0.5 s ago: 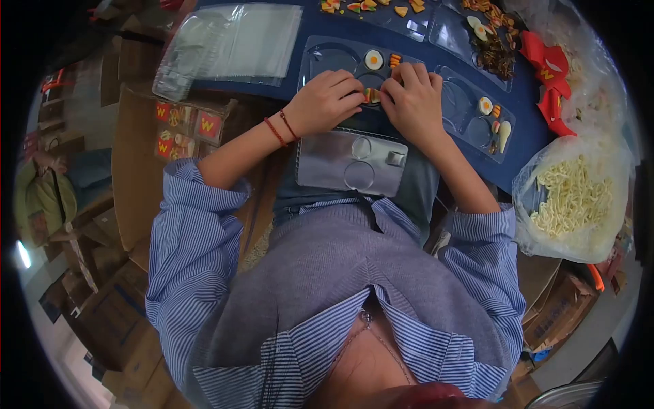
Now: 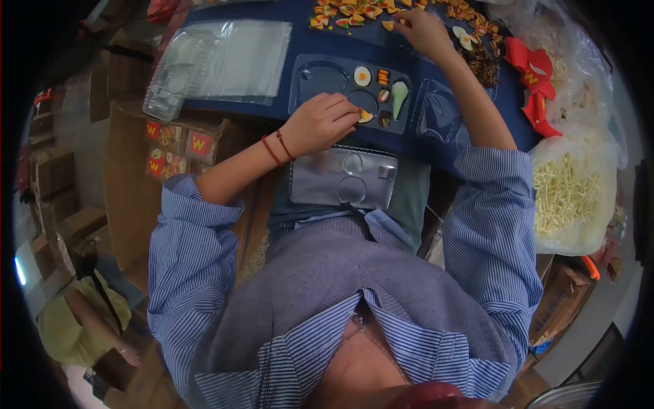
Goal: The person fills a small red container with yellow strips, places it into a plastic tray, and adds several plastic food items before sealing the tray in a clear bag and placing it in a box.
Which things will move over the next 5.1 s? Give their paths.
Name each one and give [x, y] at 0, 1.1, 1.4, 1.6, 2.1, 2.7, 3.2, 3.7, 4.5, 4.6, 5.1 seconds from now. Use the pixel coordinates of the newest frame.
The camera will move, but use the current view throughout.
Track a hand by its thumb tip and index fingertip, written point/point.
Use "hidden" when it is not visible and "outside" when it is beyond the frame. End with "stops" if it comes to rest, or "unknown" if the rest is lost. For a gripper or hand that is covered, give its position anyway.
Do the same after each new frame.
toy pizza slice: [365, 116] [350, 113] [350, 119] [349, 108] stops
toy pizza slice: [402, 21] [362, 112] stops
toy pizza slice: hidden hidden hidden hidden hidden hidden hidden hidden [328, 6] [361, 40] [466, 151]
toy pizza slice: hidden hidden hidden hidden hidden hidden hidden hidden hidden [446, 30] [476, 148]
left hand: [350, 127]/[356, 115] [348, 107]/[347, 98] [340, 125]/[347, 112] [342, 124]/[351, 109] [329, 33]/[332, 27] [352, 86]/[362, 85] [340, 102]/[354, 97] [343, 141]/[355, 102] [329, 13]/[331, 6] [362, 40]/[367, 36] [463, 145]/[464, 138]
right hand: [392, 28]/[394, 26] [375, 103]/[378, 100] [374, 103]/[373, 98] [382, 40]/[382, 36] [369, 46]/[370, 43] [375, 102]/[371, 96] [391, 108]/[371, 96] [383, 55]/[371, 44] [382, 14]/[383, 5] [447, 39]/[450, 31] [477, 149]/[481, 147]

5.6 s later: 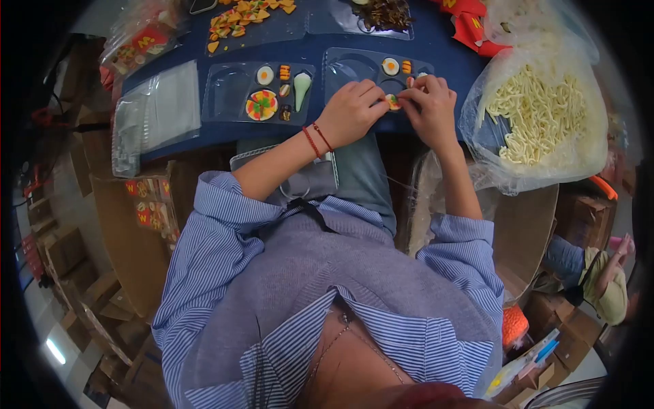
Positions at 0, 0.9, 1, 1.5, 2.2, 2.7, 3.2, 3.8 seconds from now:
toy pizza slice: hidden [327, 4] [365, 17] [429, 81] [396, 96] [385, 104] [397, 97] hidden
toy pizza slice: hidden hidden hidden [306, 21] [380, 97] hidden hidden hidden
left hand: [381, 112]/[383, 105] [278, 11]/[277, 7] [280, 15]/[280, 11] [296, 19]/[301, 19] [373, 108]/[378, 92] [370, 115]/[381, 98] [371, 124]/[395, 108] [284, 29]/[283, 24]
right hand: [404, 98]/[406, 94] outside [375, 11]/[358, 8] [434, 80]/[431, 74] [406, 95]/[405, 91] [393, 105]/[394, 102] [444, 177]/[449, 177] [290, 1]/outside

